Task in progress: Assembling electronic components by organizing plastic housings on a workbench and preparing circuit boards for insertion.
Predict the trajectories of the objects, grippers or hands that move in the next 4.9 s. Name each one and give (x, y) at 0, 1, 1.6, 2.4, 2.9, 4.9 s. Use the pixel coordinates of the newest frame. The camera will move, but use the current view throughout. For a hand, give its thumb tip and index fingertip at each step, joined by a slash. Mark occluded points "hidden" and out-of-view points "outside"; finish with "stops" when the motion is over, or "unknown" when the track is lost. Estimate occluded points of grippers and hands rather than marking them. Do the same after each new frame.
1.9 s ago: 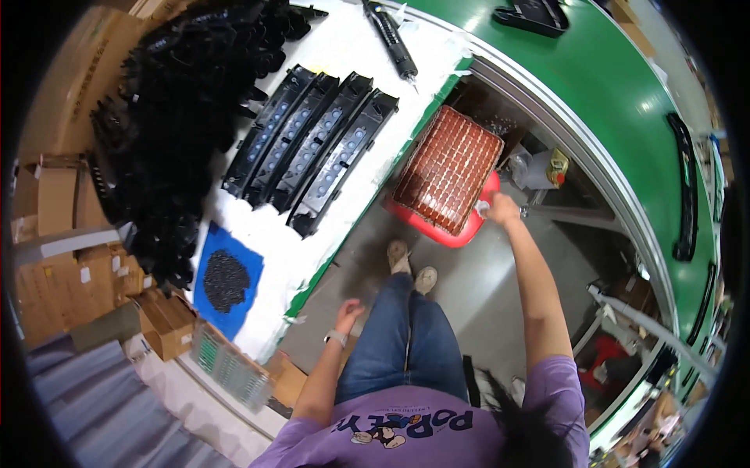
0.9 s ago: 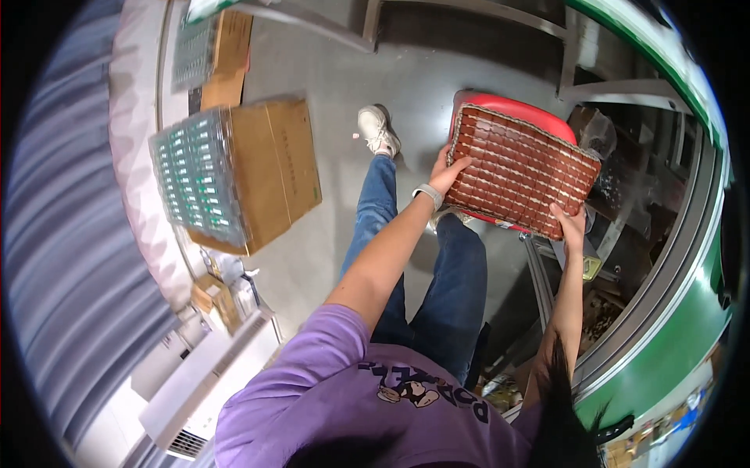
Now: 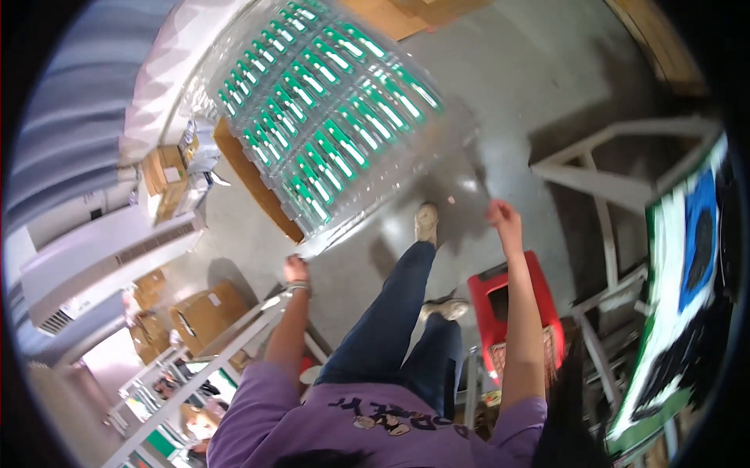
box with clear trays of green circuit boards: (322, 117) (330, 122) (344, 126) (330, 102) (359, 100) (429, 152)
left hand: (293, 253)/(298, 254) (285, 226)/(294, 226) (255, 178)/(260, 183) (307, 273)/(317, 264) (290, 270)/(304, 263) (662, 293)/(712, 258)
right hand: (493, 207)/(491, 204) (438, 65)/(414, 91) (472, 180)/(463, 180) (473, 16)/(453, 27) (508, 80)/(496, 81) (549, 347)/(545, 325)

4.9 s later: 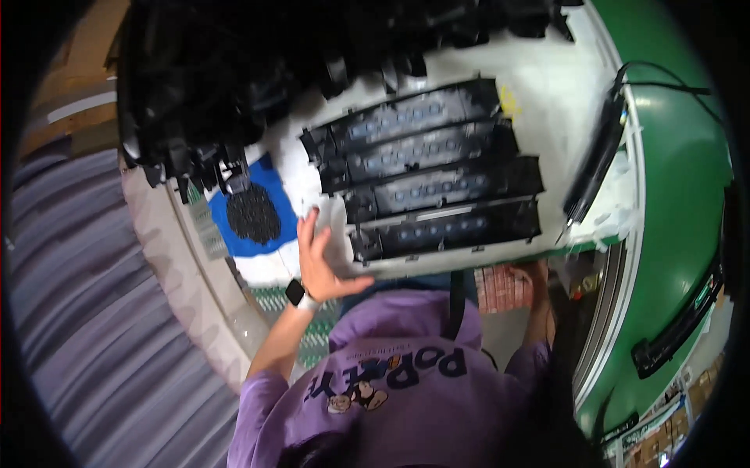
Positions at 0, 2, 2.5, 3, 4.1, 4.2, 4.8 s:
right hand: (529, 266)/(517, 253) (496, 228)/(501, 217) (501, 227)/(508, 218) (392, 453)/outside outside outside (455, 250)/(433, 199)

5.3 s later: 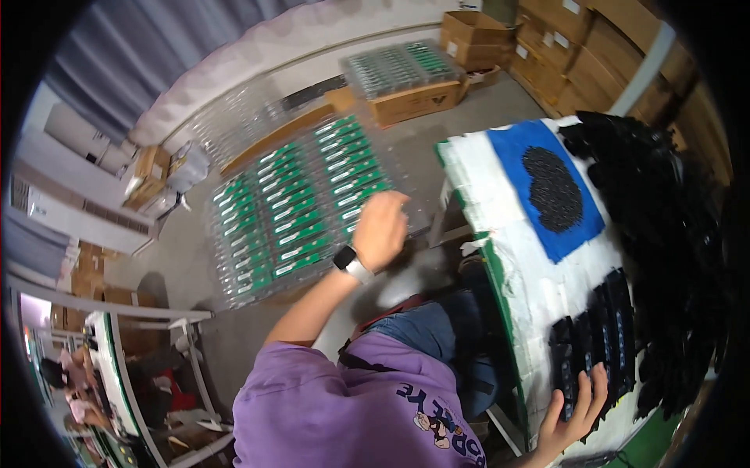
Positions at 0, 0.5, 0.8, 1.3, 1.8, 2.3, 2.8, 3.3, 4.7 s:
left hand: (407, 223)/(408, 205) (370, 225)/(363, 201) (369, 222)/(364, 206) (367, 223)/(357, 215) (379, 221)/(368, 206) (370, 233)/(368, 221) (375, 235)/(368, 224) (362, 230)/(357, 215) (344, 187)/(336, 176)
right hand: (562, 392)/(584, 373) (488, 363)/(495, 350) (488, 363)/(494, 352) (489, 372)/(495, 363) (494, 372)/(499, 364) (490, 373)/(495, 366) outside unknown

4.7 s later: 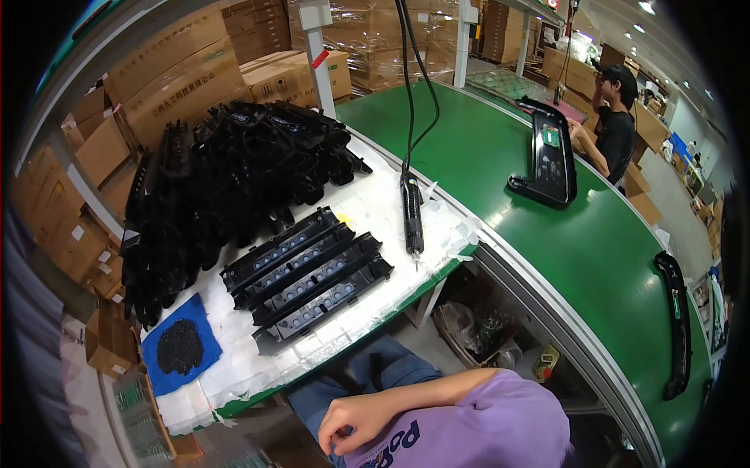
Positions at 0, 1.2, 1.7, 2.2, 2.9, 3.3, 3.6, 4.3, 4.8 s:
bunch of green circuit boards: hidden (279, 425) (280, 272) (327, 278) (225, 270) (235, 272) (236, 273) (232, 283) (241, 298)
green circuit board: hidden hidden hidden (331, 254) (281, 256) (283, 256) (282, 256) (269, 253) (269, 253)
left hand: outside (297, 440)/(284, 441) (302, 285)/(288, 289) (316, 292)/(307, 276) (220, 259)/(233, 257) (230, 261)/(244, 259) (230, 260)/(244, 258) (219, 273)/(231, 278) (218, 274)/(234, 265)
right hand: (340, 452)/(335, 450) (312, 413)/(301, 408) (316, 281)/(304, 265) (330, 282)/(325, 274) (285, 249)/(285, 245) (287, 248)/(288, 245) (287, 250)/(288, 245) (258, 278)/(240, 268) (245, 284)/(221, 280)

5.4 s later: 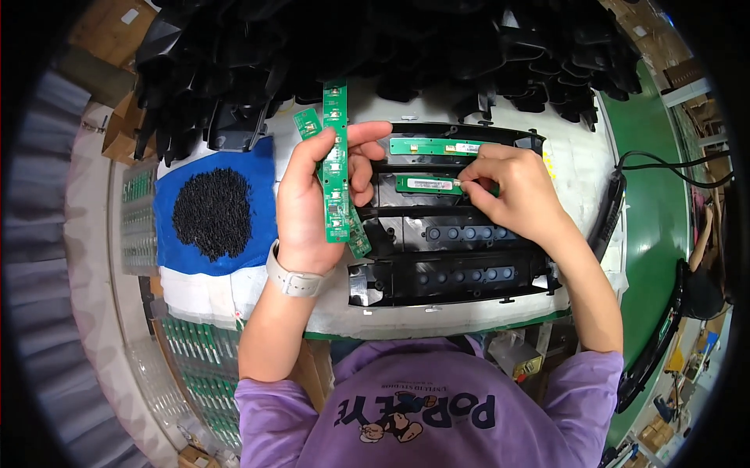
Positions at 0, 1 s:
bunch of green circuit boards: (336, 166) (348, 186)
left hand: (326, 129)/(382, 126) (331, 140)/(360, 166)
right hand: (476, 183)/(473, 178) (453, 183)/(455, 172)

